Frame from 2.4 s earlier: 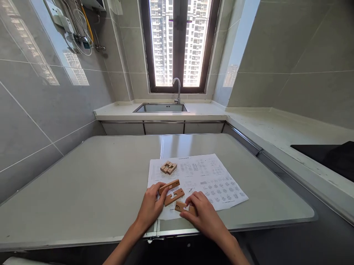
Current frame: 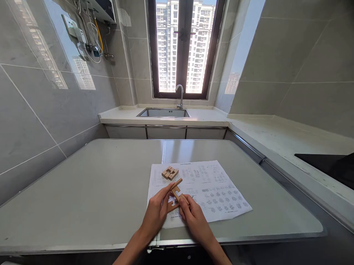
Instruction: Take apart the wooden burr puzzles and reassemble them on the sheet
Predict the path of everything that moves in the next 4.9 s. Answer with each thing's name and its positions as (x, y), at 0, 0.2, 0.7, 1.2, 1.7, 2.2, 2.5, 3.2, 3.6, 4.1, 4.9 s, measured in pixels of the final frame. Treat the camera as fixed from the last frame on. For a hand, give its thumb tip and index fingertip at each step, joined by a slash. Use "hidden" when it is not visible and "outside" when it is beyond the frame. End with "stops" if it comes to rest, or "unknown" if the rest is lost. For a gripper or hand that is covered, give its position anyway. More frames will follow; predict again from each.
left hand: (170, 194)/(176, 183) (171, 194)/(175, 183) (175, 200)/(182, 190) (176, 201)/(184, 193) (174, 202)/(181, 192) (168, 194)/(173, 187) (166, 194)/(171, 186) (168, 196)/(174, 186) (170, 198)/(176, 188) (170, 200)/(178, 189) (170, 201)/(178, 188)
right hand: (181, 198)/(179, 209) (182, 197)/(179, 207) (180, 196)/(179, 206) (179, 198)/(177, 208) (177, 199)/(176, 209) (180, 198)/(178, 199) (179, 205)/(174, 199) (192, 184)/(194, 193) (192, 183)/(190, 178) (192, 188)/(187, 179) (188, 186)/(186, 181)

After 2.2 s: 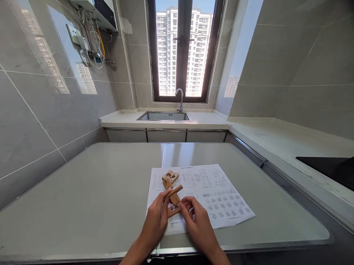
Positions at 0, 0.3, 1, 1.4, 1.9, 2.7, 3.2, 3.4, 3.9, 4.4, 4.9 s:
dark wooden burr puzzle with flat slats: (174, 197) (173, 196) (176, 193) (177, 194) (179, 196) (179, 196) (178, 199) (180, 201) (183, 205) (195, 185) (213, 176)
left hand: (168, 200)/(174, 192) (167, 199)/(171, 191) (169, 201)/(174, 191) (170, 204)/(177, 193) (170, 205)/(179, 194) (171, 207)/(179, 193) (171, 206)/(172, 187) (175, 208)/(171, 186) (175, 210)/(178, 190) (172, 205)/(169, 185) (174, 210)/(179, 205)
right hand: (181, 204)/(179, 205) (180, 210)/(175, 204) (193, 189)/(195, 198) (193, 188)/(190, 183) (193, 193)/(188, 183) (189, 191)/(187, 186) (185, 195)/(180, 199) (183, 199)/(182, 204) (181, 209)/(180, 200) (193, 184)/(192, 183) (208, 176)/(212, 178)

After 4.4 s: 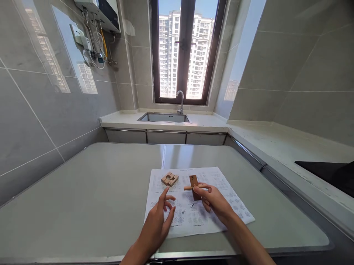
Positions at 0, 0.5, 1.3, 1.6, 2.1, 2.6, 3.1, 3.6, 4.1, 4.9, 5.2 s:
dark wooden burr puzzle with flat slats: (195, 188) (213, 178) (216, 179) stops
light wooden burr puzzle with notched blocks: (170, 180) (170, 180) (170, 180) (170, 180) (170, 180) (170, 180) (170, 180) (170, 180) (172, 181) (181, 207) (180, 208)
left hand: (172, 207)/(170, 187) (174, 212)/(179, 207) (174, 213)/(180, 215) (176, 212)/(181, 214) (176, 212)/(180, 215) (175, 214)/(180, 216) (176, 213)/(180, 214) (172, 195)/(170, 183) (175, 185)/(171, 172) (183, 229)/(185, 203) (179, 228)/(181, 201)
right hand: (194, 187)/(192, 186) (208, 178)/(212, 181) (213, 180)/(226, 177) (199, 204)/(200, 197) (199, 207)/(196, 210) (200, 209)/(198, 211) (201, 208)/(199, 212) (201, 208)/(200, 212) (202, 208)/(200, 212) (201, 208)/(199, 211) (194, 214)/(191, 200)

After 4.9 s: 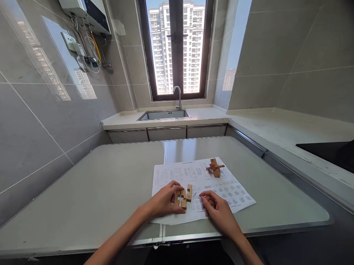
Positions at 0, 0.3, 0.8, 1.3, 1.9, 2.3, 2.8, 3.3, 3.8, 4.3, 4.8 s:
light wooden burr puzzle with notched blocks: (183, 197) (182, 197) (183, 197) (181, 199) (182, 201) (182, 201) (181, 205) (181, 203) (182, 201) (183, 196) (183, 192)
left hand: (186, 215)/(186, 192) (181, 215)/(182, 191) (179, 207)/(177, 185) (180, 213)/(176, 191) (183, 215)/(179, 194) (181, 215)/(179, 194) (182, 217)/(180, 195) (184, 220)/(179, 194) (182, 213)/(175, 191) (183, 210)/(178, 186) (185, 206)/(183, 185)
right hand: (201, 195)/(199, 198) (194, 201)/(192, 189) (189, 200)/(191, 184) (181, 208)/(185, 185) (180, 209)/(180, 192) (182, 207)/(181, 191) (185, 203)/(184, 199) (185, 203)/(185, 199) (189, 199)/(188, 195) (194, 193)/(193, 191) (198, 191)/(196, 190)

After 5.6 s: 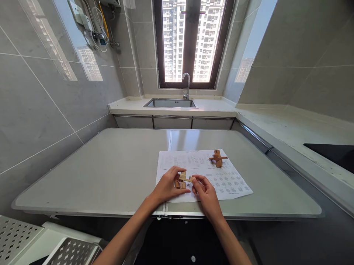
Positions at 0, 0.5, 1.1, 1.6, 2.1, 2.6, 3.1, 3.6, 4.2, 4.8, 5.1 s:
light wooden burr puzzle with notched blocks: (183, 180) (185, 181) (185, 183) (170, 177) (168, 177) (174, 179) (176, 177) (176, 177) (179, 177) (180, 179) (188, 170)
left hand: (190, 191)/(187, 172) (192, 194)/(189, 174) (190, 196)/(189, 175) (174, 185)/(168, 169) (173, 185)/(167, 170) (181, 189)/(176, 172) (179, 184)/(177, 170) (180, 186)/(178, 169) (185, 187)/(181, 169) (186, 189)/(182, 170) (182, 186)/(177, 165)
right hand: (193, 179)/(192, 177) (191, 181)/(190, 178) (192, 180)/(191, 179) (177, 188)/(178, 182) (182, 182)/(183, 179) (183, 183)/(181, 178) (182, 182)/(179, 179) (181, 182)/(180, 179) (182, 177)/(176, 174) (185, 176)/(183, 183) (193, 168)/(189, 172)

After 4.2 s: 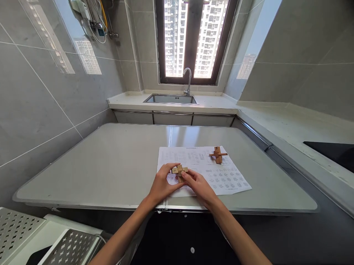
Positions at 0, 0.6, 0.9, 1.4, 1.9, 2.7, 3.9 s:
light wooden burr puzzle with notched blocks: (179, 172) (180, 174) (188, 165) (211, 158) (213, 160) stops
left hand: (185, 182)/(181, 165) (186, 184)/(183, 166) (182, 181)/(177, 160) (163, 178)/(164, 173) stops
right hand: (182, 172)/(177, 169) (185, 171)/(183, 179) (193, 164)/(189, 168) (210, 155)/(206, 155) (201, 172)/(201, 175) (198, 177)/(198, 179) (200, 177)/(198, 180)

